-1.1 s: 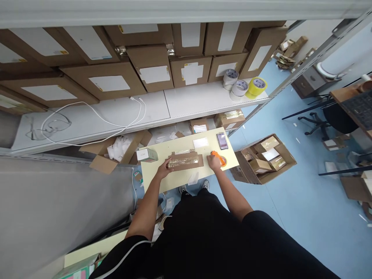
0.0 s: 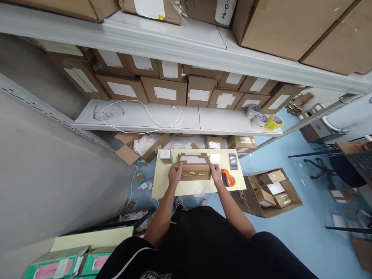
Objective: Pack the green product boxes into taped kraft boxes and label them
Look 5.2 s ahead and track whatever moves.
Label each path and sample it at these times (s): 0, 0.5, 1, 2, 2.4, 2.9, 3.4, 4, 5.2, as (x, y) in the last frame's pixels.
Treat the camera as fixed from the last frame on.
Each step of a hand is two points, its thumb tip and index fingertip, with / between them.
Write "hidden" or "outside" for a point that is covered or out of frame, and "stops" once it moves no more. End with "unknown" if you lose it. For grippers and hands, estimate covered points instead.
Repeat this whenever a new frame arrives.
small kraft cardboard box: (194, 166) (194, 169) (200, 172) (203, 170) (201, 174) (198, 200) outside outside outside
left hand: (180, 164)/(177, 163) (186, 177)/(183, 172) (181, 176)/(181, 167) (193, 179)/(193, 179) (197, 191)/(198, 191) (194, 222)/(196, 222) outside outside outside
right hand: (211, 164)/(210, 167) (205, 177)/(206, 173) (210, 179)/(216, 170) (211, 176)/(214, 168) (211, 171)/(210, 159) (198, 184)/(198, 186) outside outside outside

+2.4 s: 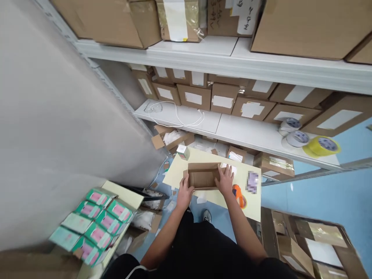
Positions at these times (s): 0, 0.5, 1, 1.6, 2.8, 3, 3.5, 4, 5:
small kraft cardboard box: (203, 177) (189, 198) (125, 264) outside outside outside outside outside (195, 187)
bunch of white packing material: hidden hidden hidden hidden outside outside outside outside (192, 191)
left hand: (193, 190)/(194, 191) (177, 215)/(179, 216) outside outside outside outside outside outside (184, 197)/(187, 195)
right hand: (215, 178)/(218, 165) (195, 184)/(196, 186) (128, 241)/(120, 229) outside outside outside outside outside (207, 194)/(210, 182)

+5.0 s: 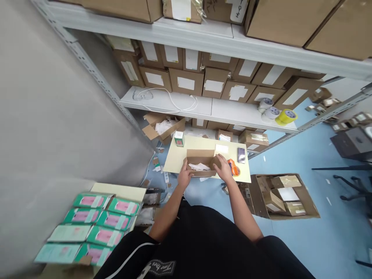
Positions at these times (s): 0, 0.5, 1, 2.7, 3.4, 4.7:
small kraft cardboard box: (201, 163) (200, 155) (200, 154) (200, 154) (178, 194) outside
green product box: (179, 139) (179, 139) (174, 136) (199, 158) (179, 196) outside
bunch of white packing material: (199, 167) (195, 155) (197, 154) hidden hidden hidden
left hand: (192, 175)/(194, 172) (189, 158)/(191, 153) (175, 136)/(172, 132) unknown
right hand: (215, 164)/(215, 154) (194, 145)/(196, 141) (177, 135)/(178, 135) (205, 156)/(205, 149) (182, 188)/(175, 177) outside

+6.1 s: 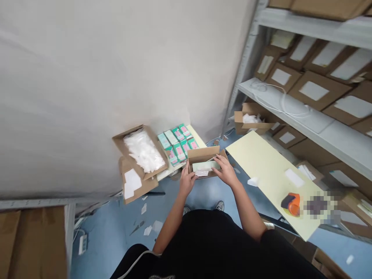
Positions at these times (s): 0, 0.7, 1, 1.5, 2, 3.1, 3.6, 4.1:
small kraft cardboard box: (205, 163) (271, 155) (278, 155) (274, 157) (274, 160) (274, 159) (281, 169) (281, 170)
orange and blue tape dispenser: (292, 204) (292, 204) (292, 204) (292, 204) (292, 204) (292, 204) (289, 194) (285, 196)
green product box: (204, 166) (260, 160) (268, 161) (270, 163) (270, 163) hidden hidden hidden
bunch of white packing material: (203, 172) (256, 163) (264, 163) (268, 164) (268, 164) hidden hidden hidden
left hand: (197, 176)/(196, 178) (253, 160)/(253, 161) (261, 157)/(261, 158) (261, 153)/(263, 144) (256, 163)/(265, 154) (263, 153)/(271, 148) (271, 166)/(274, 160) (272, 167)/(274, 162)
right hand: (213, 168)/(212, 158) (281, 167)/(287, 159) (285, 164)/(292, 158) (283, 165)/(290, 161) (285, 173)/(295, 175) (279, 169)/(287, 172) (297, 194)/(299, 195) (287, 192)/(289, 196)

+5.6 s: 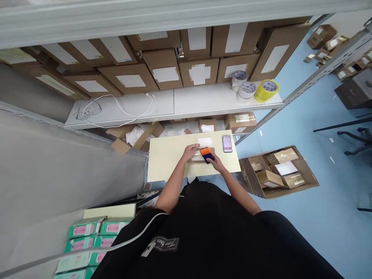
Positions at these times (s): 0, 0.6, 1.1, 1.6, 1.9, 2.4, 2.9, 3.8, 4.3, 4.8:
small kraft cardboard box: (199, 156) (199, 156) (199, 156) (199, 156) (199, 156) (199, 156) (199, 156) (200, 154) (185, 152) (181, 153)
orange and blue tape dispenser: (207, 154) (205, 155) (205, 154) (206, 156) (201, 156) (198, 155) (198, 155) (225, 155) (197, 150) (181, 151)
left hand: (198, 145)/(200, 145) (205, 149)/(203, 148) (198, 145)/(199, 145) (183, 147)/(185, 147) (180, 153)/(180, 154) (186, 155)/(184, 157) (187, 158)/(186, 152) (192, 159)/(190, 149) (178, 154)/(174, 147) (173, 146)/(177, 147)
right hand: (207, 159)/(207, 156) (205, 160)/(205, 156) (206, 158)/(205, 153) (207, 158)/(206, 153) (203, 157)/(205, 153) (198, 155)/(204, 153) (197, 154)/(204, 153) (224, 154)/(232, 154) (195, 149)/(205, 150) (182, 150)/(189, 149)

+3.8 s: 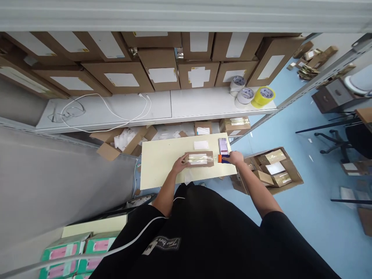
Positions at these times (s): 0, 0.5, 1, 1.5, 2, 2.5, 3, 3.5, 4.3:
small kraft cardboard box: (199, 159) (184, 157) (180, 159) (205, 157) (192, 157) (186, 157) (202, 159) (191, 157) (189, 156)
orange and blue tape dispenser: (224, 159) (196, 155) (180, 157) (223, 161) (206, 160) (188, 156) (224, 162) (207, 157) (202, 155)
left hand: (191, 164)/(187, 154) (175, 160)/(171, 152) (171, 152)/(174, 152) (195, 152)/(197, 152) (179, 150)/(182, 151) (180, 151)/(177, 150) (191, 154)/(190, 152) (180, 151)/(175, 151) (184, 148)/(181, 146)
right hand: (223, 158)/(231, 158) (195, 154)/(204, 154) (181, 155)/(188, 154) (223, 160)/(230, 162) (209, 159)/(214, 162) (188, 157)/(196, 156) (224, 161)/(229, 163) (209, 156)/(215, 159) (202, 154)/(209, 154)

